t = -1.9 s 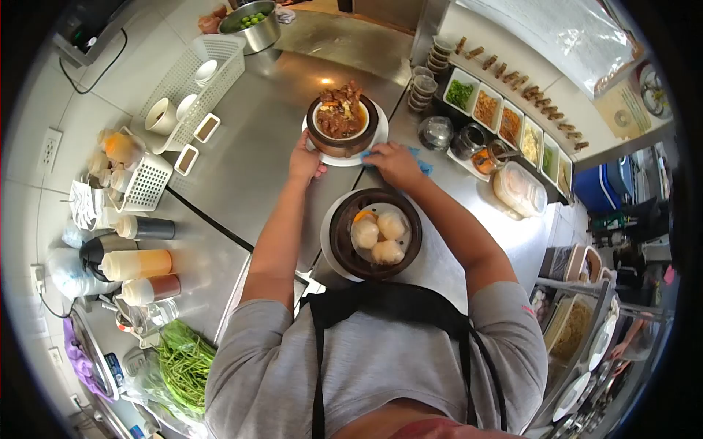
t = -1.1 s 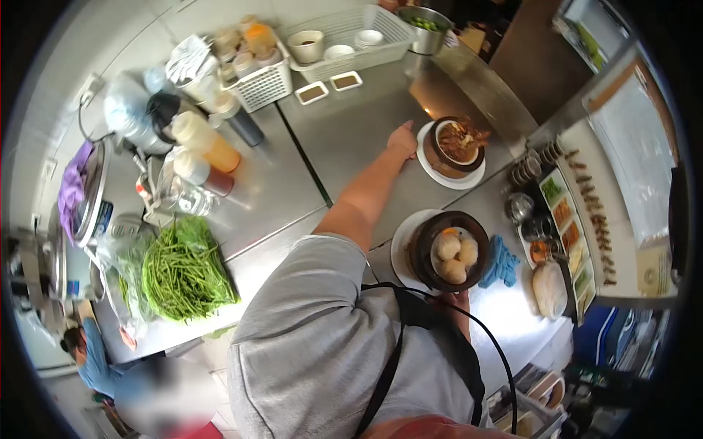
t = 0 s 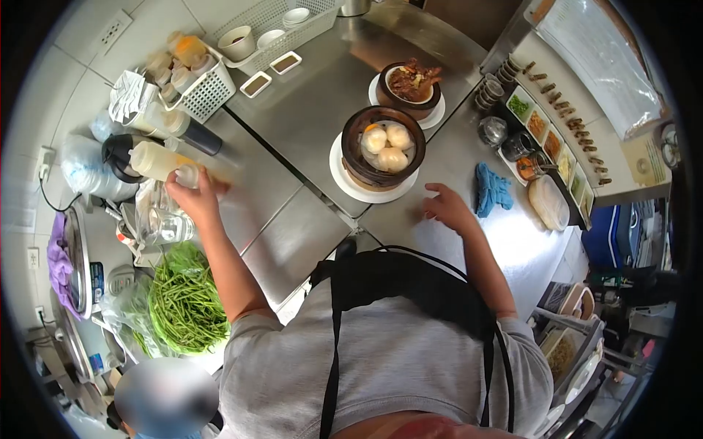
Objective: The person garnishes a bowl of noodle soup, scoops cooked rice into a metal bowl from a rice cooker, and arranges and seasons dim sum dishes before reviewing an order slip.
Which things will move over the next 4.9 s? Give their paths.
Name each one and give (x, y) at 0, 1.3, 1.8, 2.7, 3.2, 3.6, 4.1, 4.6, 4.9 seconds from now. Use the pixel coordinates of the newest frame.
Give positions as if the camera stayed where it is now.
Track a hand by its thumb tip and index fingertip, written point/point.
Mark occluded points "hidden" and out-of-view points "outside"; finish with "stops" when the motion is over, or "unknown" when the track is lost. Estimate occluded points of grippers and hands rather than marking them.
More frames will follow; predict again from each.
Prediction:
dark bamboo steamer with three dumplings: (383, 147) (383, 147) (383, 147) (383, 147) (383, 147) (384, 146) (359, 121) (307, 107) (354, 126)
squeeze bottle of reddish-brown sauce: (198, 180) (506, 161) (475, 123) (464, 87) (474, 125) (479, 131) (484, 149) (451, 143) (464, 146)
squeeze bottle of dark soy sauce: (194, 133) (316, 79) (344, 59) (198, 110) (184, 122) stops
left hand: (201, 168)/(173, 171) (318, 91)/(319, 61) (361, 64)/(378, 52) (208, 93)/(182, 95) (195, 108)/(171, 139) (353, 116)/(344, 109) (325, 110)/(322, 104) (271, 109)/(269, 108) (318, 118)/(315, 114)
right hand: (425, 201)/(428, 186) (493, 178)/(521, 146) (484, 143)/(490, 106) (480, 101)/(470, 70) (479, 128)/(451, 105) (477, 133)/(451, 115) (491, 160)/(477, 124) (455, 150)/(430, 129) (473, 166)/(472, 128)

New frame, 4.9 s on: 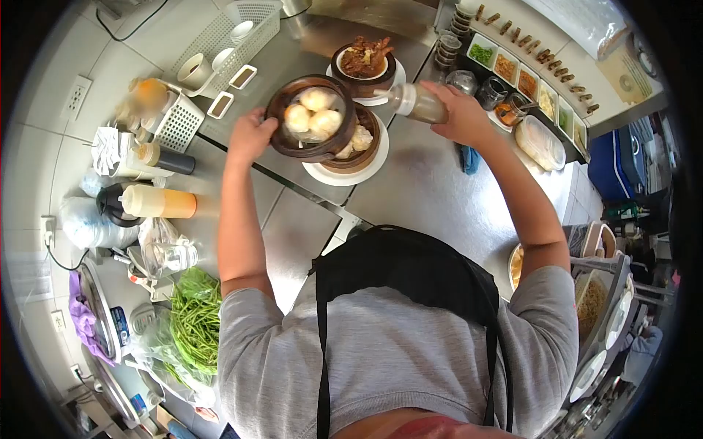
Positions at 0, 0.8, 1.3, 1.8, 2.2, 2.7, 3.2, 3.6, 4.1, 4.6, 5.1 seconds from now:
dark bamboo steamer with three dumplings: (311, 117) (337, 123) (337, 123) (337, 123) (337, 125) (334, 130) (334, 128) (336, 132) (351, 128) stops
squeeze bottle of reddish-brown sauce: (425, 105) (336, 179) (192, 183) stops
blue cloth: (469, 159) (469, 159) (482, 142) (393, 103) (356, 91) (401, 154) (390, 165) (425, 175) (412, 117) (381, 99) (411, 163)
left hand: (273, 120)/(272, 117) (351, 198)/(330, 146) (197, 175)/(173, 173) (228, 157)/(208, 153) (328, 96)/(336, 91) (311, 109)/(315, 103) (305, 111)/(306, 109) (287, 112)/(303, 118) (297, 136)/(302, 141) (327, 104)/(332, 96) (313, 110)/(314, 103)
right hand: (439, 123)/(425, 85) (349, 223)/(352, 148) (448, 141)/(456, 125) (394, 101)/(389, 91) (366, 93)/(354, 88) (393, 138)/(387, 129) (381, 137)/(377, 125) (389, 165)/(382, 155) (407, 103)/(399, 91) (389, 104)/(378, 98) (419, 162)/(408, 153)

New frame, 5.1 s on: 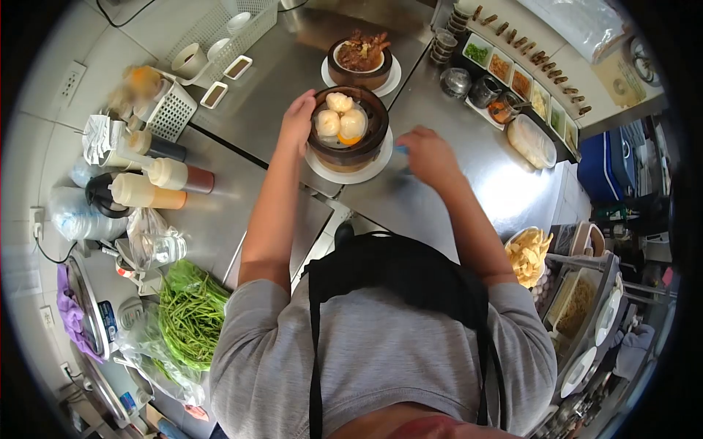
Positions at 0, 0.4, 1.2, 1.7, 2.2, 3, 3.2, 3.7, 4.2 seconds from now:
steamer of chicken feet on a white plate: (360, 61) (360, 61) (334, 33) (327, 24) stops
dark bamboo steamer with three dumplings: (346, 123) (344, 124) (338, 93) (382, 47) (386, 41) (385, 45) (386, 37) stops
light bamboo dumpling steamer on a white plate: (349, 165) (350, 161) (347, 124) (395, 70) (397, 65) (387, 73) (382, 66) stops
blue cloth: (404, 156) (454, 162) stops
wooden clothespin: hidden hidden hidden (545, 49) (550, 63) hidden hidden hidden hidden
left hand: (310, 100)/(310, 94) (309, 147)/(309, 148) (308, 101)/(304, 98) (359, 59)/(354, 60) (363, 54)/(359, 53) (354, 64)/(349, 63) (325, 26)/(319, 25) unknown
right hand: (414, 154)/(403, 145) (395, 126)/(394, 118) (362, 49)/(359, 52) (478, 9)/(477, 6) (557, 71)/(554, 65) (418, 33)/(418, 30) (419, 33)/(421, 33) (421, 5)/(422, 1) (377, 110)/(370, 102)

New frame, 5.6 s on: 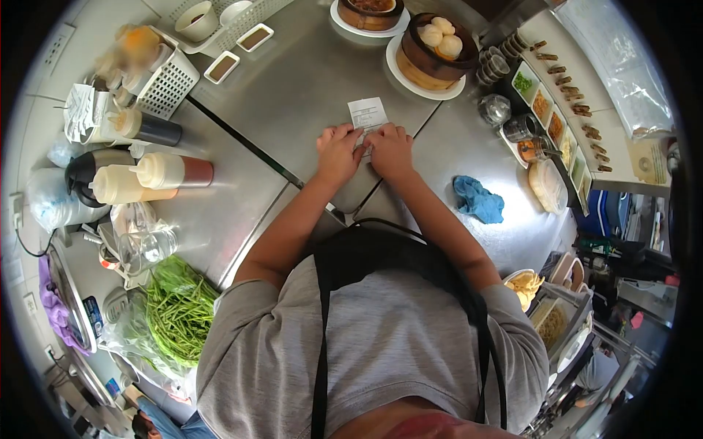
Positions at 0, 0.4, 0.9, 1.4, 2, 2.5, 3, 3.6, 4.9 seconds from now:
white printed order slip: (368, 121) (374, 130) (373, 130) (338, 97) (49, 91) (44, 102) (87, 103) hidden hidden
left hand: (361, 150)/(363, 131) (357, 148)/(361, 132) (359, 149)/(361, 128) (325, 109)/(327, 90) (41, 111)/(39, 97) (37, 119)/(33, 108) (71, 107)/(69, 113) unknown
right hand: (379, 144)/(374, 144) (430, 145)/(426, 141) (430, 147)/(427, 141) (429, 146)/(427, 144) (428, 147)/(428, 144) (429, 147)/(427, 144) (429, 150)/(427, 146) (431, 151)/(430, 147) outside

